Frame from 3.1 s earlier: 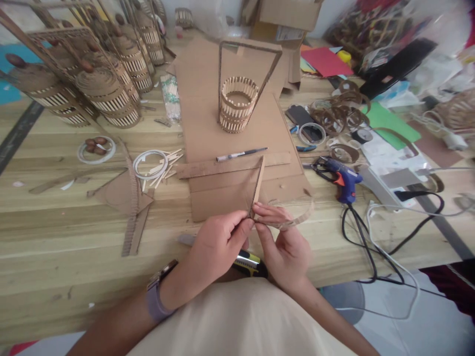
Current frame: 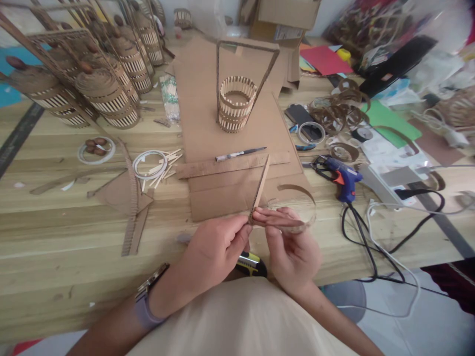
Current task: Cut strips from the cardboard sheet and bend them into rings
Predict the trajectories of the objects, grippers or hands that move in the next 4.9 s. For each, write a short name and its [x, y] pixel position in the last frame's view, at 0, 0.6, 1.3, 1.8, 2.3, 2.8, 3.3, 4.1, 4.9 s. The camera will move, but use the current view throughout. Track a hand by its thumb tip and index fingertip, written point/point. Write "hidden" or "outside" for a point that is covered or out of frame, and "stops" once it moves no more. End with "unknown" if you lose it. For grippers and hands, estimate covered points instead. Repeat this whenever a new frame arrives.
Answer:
corrugated cardboard strip: [260, 190] [254, 189] [253, 194] [257, 193] [252, 198] [248, 199] [251, 195] [241, 199] [244, 190]
thin curled brown paper strip: [303, 227] [304, 234] [304, 217] [305, 233] [304, 219] [311, 226] [303, 229] [307, 220] [301, 223]
left hand: [250, 226]/[245, 248] [251, 227]/[244, 247] [247, 232]/[241, 256] [245, 222]/[239, 244] [246, 230]/[242, 252] [246, 227]/[239, 251] [246, 224]/[237, 245] [250, 228]/[246, 244] [246, 223]/[252, 231]
right hand: [264, 226]/[259, 224] [261, 234]/[259, 231] [272, 220]/[264, 221] [253, 230]/[250, 230] [267, 224]/[257, 221] [256, 229]/[252, 225] [253, 234]/[252, 228] [261, 228]/[255, 223] [251, 227]/[246, 227]

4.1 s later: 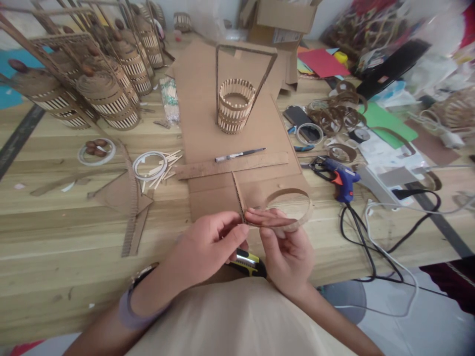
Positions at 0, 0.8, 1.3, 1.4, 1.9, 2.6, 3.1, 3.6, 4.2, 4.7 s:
corrugated cardboard strip: [240, 200] [243, 191] [249, 195] [249, 195] [251, 197] [242, 200] [242, 209] [244, 202] [248, 207] [250, 201]
thin curled brown paper strip: [304, 220] [299, 222] [302, 211] [302, 210] [313, 229] [305, 222] [305, 212] [309, 230] [307, 220] [307, 222]
left hand: [249, 228]/[245, 244] [245, 223]/[251, 231] [237, 227]/[242, 239] [239, 224]/[242, 240] [244, 225]/[240, 249] [241, 221]/[233, 242] [240, 228]/[233, 248] [243, 226]/[247, 239] [235, 233]/[239, 246] [243, 223]/[239, 245]
right hand: [260, 228]/[254, 223] [250, 227]/[245, 227] [253, 220]/[245, 218] [253, 220]/[246, 218] [258, 226]/[250, 221] [251, 225]/[247, 223] [259, 224]/[248, 223] [254, 232]/[251, 235] [256, 229]/[246, 230] [251, 229]/[245, 222]

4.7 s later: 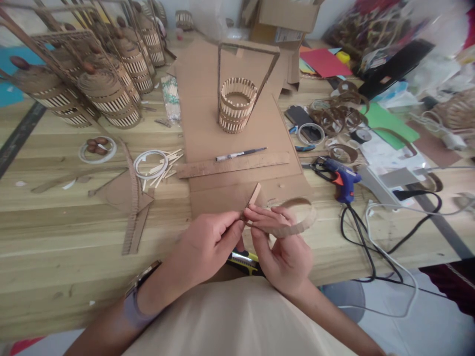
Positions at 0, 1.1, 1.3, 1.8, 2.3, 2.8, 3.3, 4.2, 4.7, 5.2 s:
corrugated cardboard strip: [252, 200] [247, 205] [245, 210] [246, 205] [243, 211] [244, 208] [244, 212] [239, 209] [239, 212] [245, 214]
thin curled brown paper strip: [309, 222] [304, 222] [307, 212] [303, 222] [296, 211] [294, 212] [295, 211] [287, 215] [289, 212] [295, 224]
left hand: [244, 222]/[240, 244] [243, 224]/[239, 244] [243, 226]/[239, 249] [243, 222]/[236, 241] [241, 225]/[235, 244] [243, 221]/[237, 242] [241, 227]/[234, 249] [238, 226]/[242, 238] [241, 226]/[240, 244] [238, 229]/[232, 250]
right hand: [252, 228]/[246, 221] [253, 228]/[248, 222] [261, 224]/[254, 215] [249, 229]/[247, 223] [257, 226]/[251, 217] [251, 227]/[245, 218] [256, 227]/[250, 218] [247, 229]/[241, 224] [249, 229]/[242, 221] [252, 232]/[245, 223]

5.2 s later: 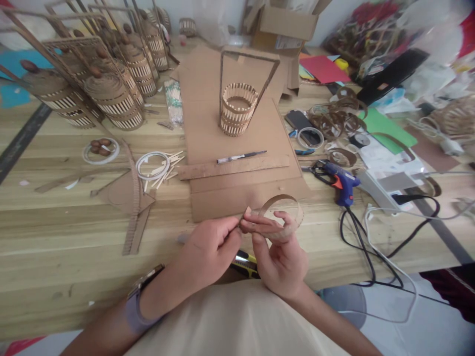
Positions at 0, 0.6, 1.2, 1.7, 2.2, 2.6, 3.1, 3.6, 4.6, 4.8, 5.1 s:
corrugated cardboard strip: [245, 216] [244, 220] [243, 220] [245, 222] [246, 219] [252, 224] [246, 224] [248, 221] [168, 184] [120, 187] [151, 184]
thin curled brown paper strip: [294, 225] [296, 224] [308, 227] [301, 202] [293, 194] [290, 186] [286, 188] [378, 128] hidden hidden hidden
left hand: [238, 230]/[233, 251] [246, 228]/[237, 249] [245, 226]/[234, 243] [243, 227]/[235, 247] [247, 224]/[235, 244] [251, 226]/[236, 251] [248, 226]/[241, 246] [246, 226]/[237, 248] [97, 269]/[126, 287] [107, 209]/[112, 209] [195, 220]/[197, 205]
right hand: [252, 233]/[245, 225] [253, 230]/[250, 229] [256, 232]/[251, 226] [259, 229]/[254, 226] [258, 231]/[254, 226] [275, 218]/[271, 221] [298, 196]/[290, 205] [359, 145]/[360, 142] [266, 186]/[254, 186] [231, 226]/[229, 223] [249, 223]/[245, 214]

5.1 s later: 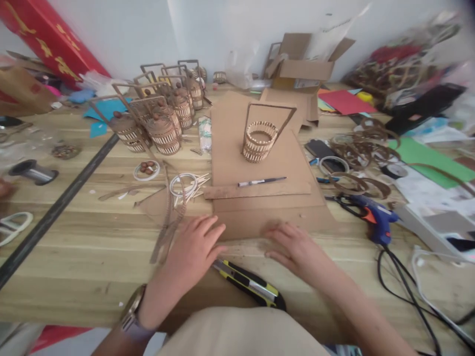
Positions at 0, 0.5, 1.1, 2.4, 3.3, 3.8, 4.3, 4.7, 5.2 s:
long flat brown ruler: [258, 191] [258, 191] [258, 191] [250, 196] [265, 219] [263, 221] [264, 214] stops
left hand: [216, 238]/[219, 223] [210, 234]/[217, 225] [204, 232]/[211, 225] [204, 192]/[207, 196] [211, 228]/[219, 227] [209, 232]/[218, 227] [206, 222]/[219, 223] stops
right hand: [268, 248]/[264, 239] [313, 221]/[311, 219] [284, 238]/[281, 237] [299, 193]/[289, 194] [313, 232]/[307, 232] [316, 237]/[305, 229] [318, 225]/[305, 222] [319, 223]/[305, 218] [319, 224]/[304, 218]

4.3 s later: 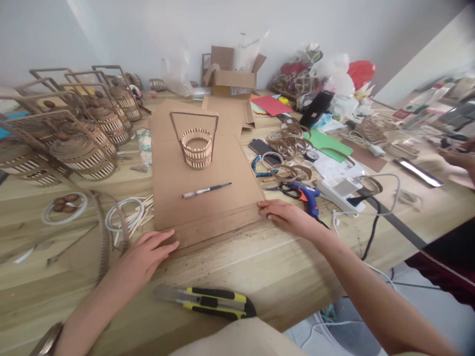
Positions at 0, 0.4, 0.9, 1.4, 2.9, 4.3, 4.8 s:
left hand: [161, 250]/[179, 245] [159, 249]/[178, 244] [160, 249]/[178, 245] [204, 230]/[225, 228] [211, 235]/[230, 225] stops
right hand: [268, 217]/[259, 216] [269, 214]/[258, 213] [269, 214]/[258, 213] [269, 215]/[257, 213] [267, 214]/[255, 207] stops

